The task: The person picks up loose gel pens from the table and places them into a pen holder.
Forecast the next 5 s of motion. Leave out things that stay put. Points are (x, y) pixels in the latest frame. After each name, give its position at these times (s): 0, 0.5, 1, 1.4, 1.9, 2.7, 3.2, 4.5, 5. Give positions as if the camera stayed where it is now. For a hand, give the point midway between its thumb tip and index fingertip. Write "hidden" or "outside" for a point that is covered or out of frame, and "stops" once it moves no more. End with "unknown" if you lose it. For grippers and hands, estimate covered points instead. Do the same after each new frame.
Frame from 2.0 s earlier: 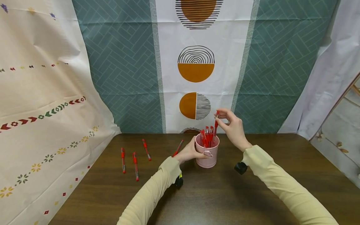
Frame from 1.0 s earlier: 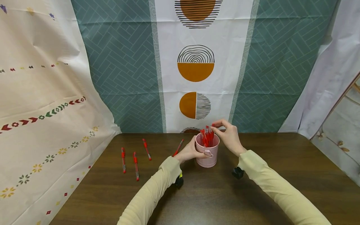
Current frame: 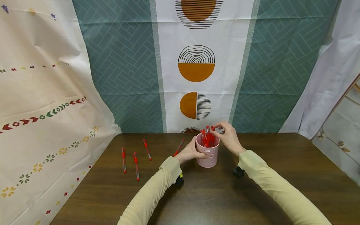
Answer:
left hand: (204, 145) (205, 145) (204, 145) (204, 145) (204, 145) (204, 144) (193, 140) (131, 137) (121, 146)
right hand: (211, 130) (217, 125) (216, 141) (209, 143) stops

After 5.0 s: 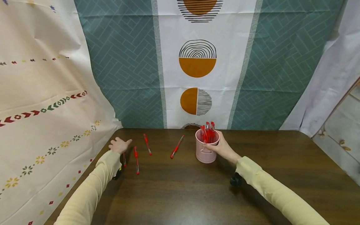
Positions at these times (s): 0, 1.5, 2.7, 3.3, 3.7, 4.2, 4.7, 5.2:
red gel pen: (124, 157) (126, 151) (126, 139) (132, 129) (141, 132) (150, 127) (162, 120) (178, 115)
left hand: (121, 141) (120, 146) (122, 138) (130, 130) (143, 123) (150, 117) (161, 109) (177, 104)

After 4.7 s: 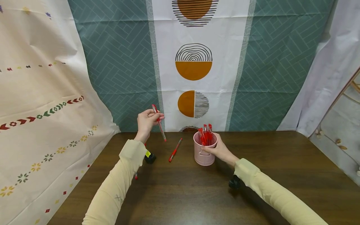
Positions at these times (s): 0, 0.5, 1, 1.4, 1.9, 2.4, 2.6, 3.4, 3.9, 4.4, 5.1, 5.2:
red gel pen: (160, 123) (176, 118) (188, 119) (194, 123) (195, 126) (195, 129) (195, 129) (198, 135) stops
left hand: (158, 113) (174, 107) (186, 108) (192, 112) (192, 114) (191, 115) (192, 117) (195, 125) (196, 126) (192, 124) (176, 122) (173, 122)

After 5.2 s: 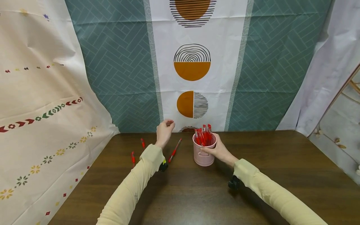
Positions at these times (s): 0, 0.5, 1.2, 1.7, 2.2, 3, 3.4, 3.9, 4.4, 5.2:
red gel pen: (175, 151) (175, 151) (175, 151) (175, 151) (175, 150) (172, 150) (168, 149) hidden hidden (174, 135)
left hand: (172, 122) (161, 122) (172, 142) (175, 154) (174, 157) (171, 156) (172, 153) (172, 145) (170, 142) (170, 138)

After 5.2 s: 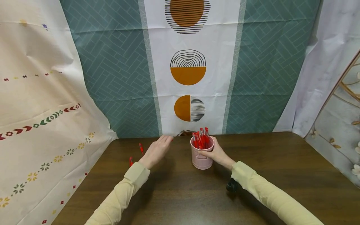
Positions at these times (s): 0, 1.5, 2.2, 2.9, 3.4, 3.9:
red gel pen: (172, 139) (177, 122) (185, 123) (187, 126) (188, 131) (189, 132)
left hand: (168, 142) (178, 117) (182, 113) (181, 115) (182, 120) (184, 121)

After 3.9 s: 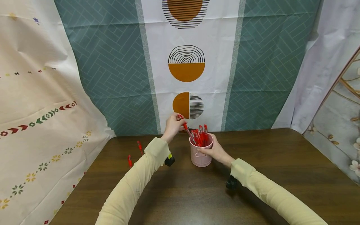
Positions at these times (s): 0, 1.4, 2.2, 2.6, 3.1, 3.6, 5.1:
red gel pen: (187, 130) (194, 137) stops
left hand: (183, 119) (188, 130) (186, 130) (179, 126) (165, 128) (154, 132) (137, 140)

